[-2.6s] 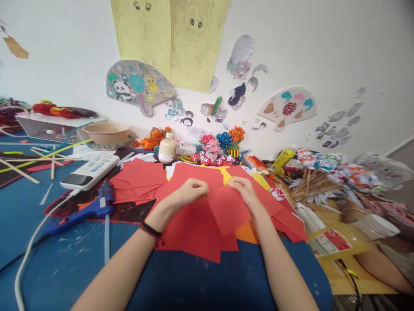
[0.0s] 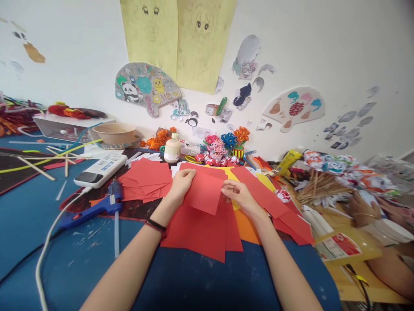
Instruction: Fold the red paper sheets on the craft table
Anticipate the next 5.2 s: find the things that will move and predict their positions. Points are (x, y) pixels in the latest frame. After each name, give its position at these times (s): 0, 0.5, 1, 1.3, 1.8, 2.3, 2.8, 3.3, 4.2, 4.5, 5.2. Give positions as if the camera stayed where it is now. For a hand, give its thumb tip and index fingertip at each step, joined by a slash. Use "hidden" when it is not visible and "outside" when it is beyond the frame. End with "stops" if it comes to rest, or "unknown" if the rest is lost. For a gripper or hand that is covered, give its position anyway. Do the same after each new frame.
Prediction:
small folded red paper: (204, 193) (207, 194) (207, 195) (212, 197) (219, 191) (216, 193) (218, 188) (218, 198) (225, 206) (227, 203) (227, 220)
left hand: (197, 170)/(196, 178) (200, 170)/(198, 178) (202, 173)/(198, 182) (203, 168)/(202, 182) (209, 177)/(200, 187) (216, 186)/(219, 177) (224, 192)/(226, 175) (223, 189)/(220, 185) (219, 185)/(214, 194) (213, 183)/(209, 192) (221, 196)/(211, 201)
right hand: (222, 191)/(222, 188) (224, 190)/(222, 188) (225, 191)/(219, 182) (226, 185)/(225, 186) (227, 182)/(229, 191) (225, 185)/(224, 194) (226, 189)/(226, 191) (226, 188)/(229, 189) (228, 185)/(229, 188) (233, 182)/(235, 188) (224, 190)/(229, 199)

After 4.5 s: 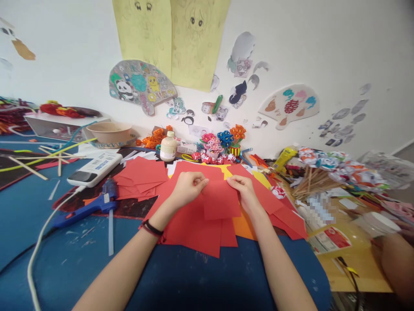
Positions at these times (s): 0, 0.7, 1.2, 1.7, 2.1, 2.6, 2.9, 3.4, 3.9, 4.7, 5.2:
small folded red paper: (221, 200) (221, 217) (220, 219) (218, 220) (225, 217) (232, 208) (236, 200) (215, 198) (206, 216) (214, 219) (205, 209)
left hand: (208, 180)/(203, 189) (215, 193)/(206, 198) (216, 192)/(207, 199) (216, 192)/(204, 198) (214, 196)/(206, 198) (212, 197)/(208, 203) (209, 185)/(208, 194) (207, 179)/(202, 187) (209, 187)/(205, 194) (214, 189)/(212, 197) (206, 181)/(204, 188)
right hand: (227, 179)/(229, 185) (218, 187)/(224, 196) (217, 187)/(224, 195) (214, 191)/(223, 196) (220, 187)/(228, 194) (233, 182)/(238, 187) (238, 176)/(245, 184) (229, 180)/(233, 186) (214, 196)/(219, 201) (220, 194)/(225, 198) (218, 196)/(222, 201)

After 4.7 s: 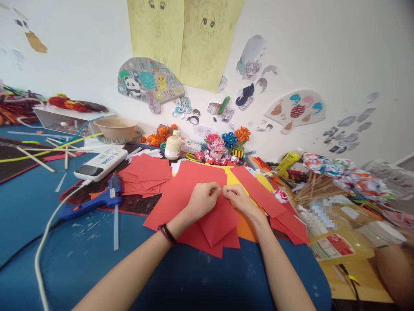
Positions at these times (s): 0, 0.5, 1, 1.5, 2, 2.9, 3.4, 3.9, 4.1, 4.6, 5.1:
small folded red paper: (218, 219) (210, 209) (207, 199) (205, 190) (206, 191) (217, 195) (219, 194) (217, 224) (218, 227) (215, 211) (216, 214)
left hand: (219, 189)/(217, 198) (211, 181)/(209, 188) (204, 173)/(202, 180) (194, 166)/(194, 172) (197, 167)/(197, 173) (203, 174)/(201, 185) (211, 177)/(201, 187) (220, 191)/(225, 181) (220, 193)/(219, 193) (214, 186)/(212, 189) (221, 188)/(219, 192)
right hand: (225, 195)/(229, 199) (223, 197)/(227, 202) (222, 198)/(223, 203) (219, 191)/(219, 197) (217, 193)/(218, 198) (227, 185)/(227, 189) (225, 189)/(223, 190) (216, 203)/(224, 207) (217, 202)/(217, 203) (220, 193)/(218, 195) (223, 192)/(221, 195)

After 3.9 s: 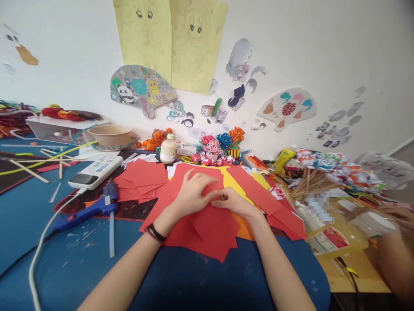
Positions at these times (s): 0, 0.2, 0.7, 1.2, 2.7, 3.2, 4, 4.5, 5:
small folded red paper: (213, 225) (214, 228) (211, 212) (211, 215) (215, 207) (205, 189) (203, 187) (199, 183) (198, 184)
left hand: (215, 192)/(220, 182) (215, 194)/(214, 194) (209, 187)/(208, 190) (216, 188)/(214, 193) (211, 180)/(208, 188) (192, 180)/(187, 188) (192, 178)/(188, 186) (188, 182)/(185, 189) (188, 180)/(185, 186)
right hand: (211, 204)/(220, 207) (212, 203)/(213, 204) (215, 194)/(214, 196) (217, 192)/(216, 196) (219, 187)/(218, 190) (215, 181)/(216, 179) (221, 179)/(222, 170) (215, 183)/(219, 175) (216, 183)/(220, 174)

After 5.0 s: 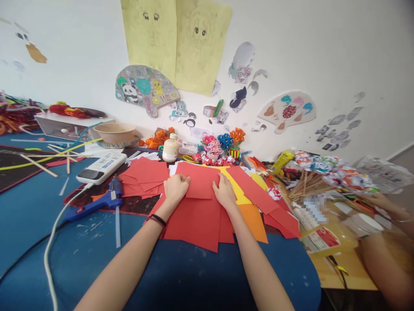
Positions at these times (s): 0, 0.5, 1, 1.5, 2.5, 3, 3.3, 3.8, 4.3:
small folded red paper: (199, 182) (199, 177) (198, 178) (198, 178) (206, 180) (210, 187) (209, 187) (212, 192) (167, 161)
left hand: (189, 178)/(186, 184) (191, 175)/(185, 183) (187, 176)/(185, 181) (185, 179)/(185, 183) (196, 181)/(195, 174) (199, 187)/(199, 177) (200, 186)/(196, 177) (203, 190)/(200, 192) (157, 161)/(152, 154)

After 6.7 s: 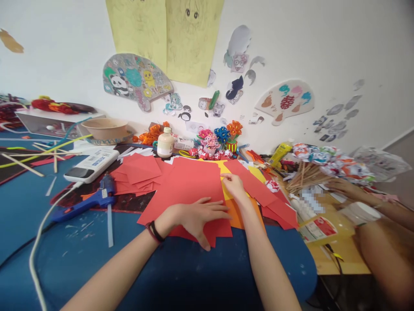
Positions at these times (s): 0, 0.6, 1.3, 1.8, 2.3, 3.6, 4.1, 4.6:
large red paper sheet: (188, 198) (189, 196) (189, 196) (188, 197) (188, 195) (222, 151) (210, 172) (208, 176)
left hand: (210, 251)/(234, 219) (213, 247)/(234, 222) (216, 236)/(234, 223) (231, 224)/(223, 221) (235, 230)/(223, 227) (187, 161)/(174, 154) (177, 171)/(184, 161) (186, 184)/(207, 176)
right hand: (226, 180)/(221, 175) (226, 179)/(221, 175) (226, 180)/(220, 176) (225, 180)/(220, 176) (225, 180)/(219, 177) (238, 164)/(243, 172) (236, 178)/(237, 172) (231, 181)/(236, 168)

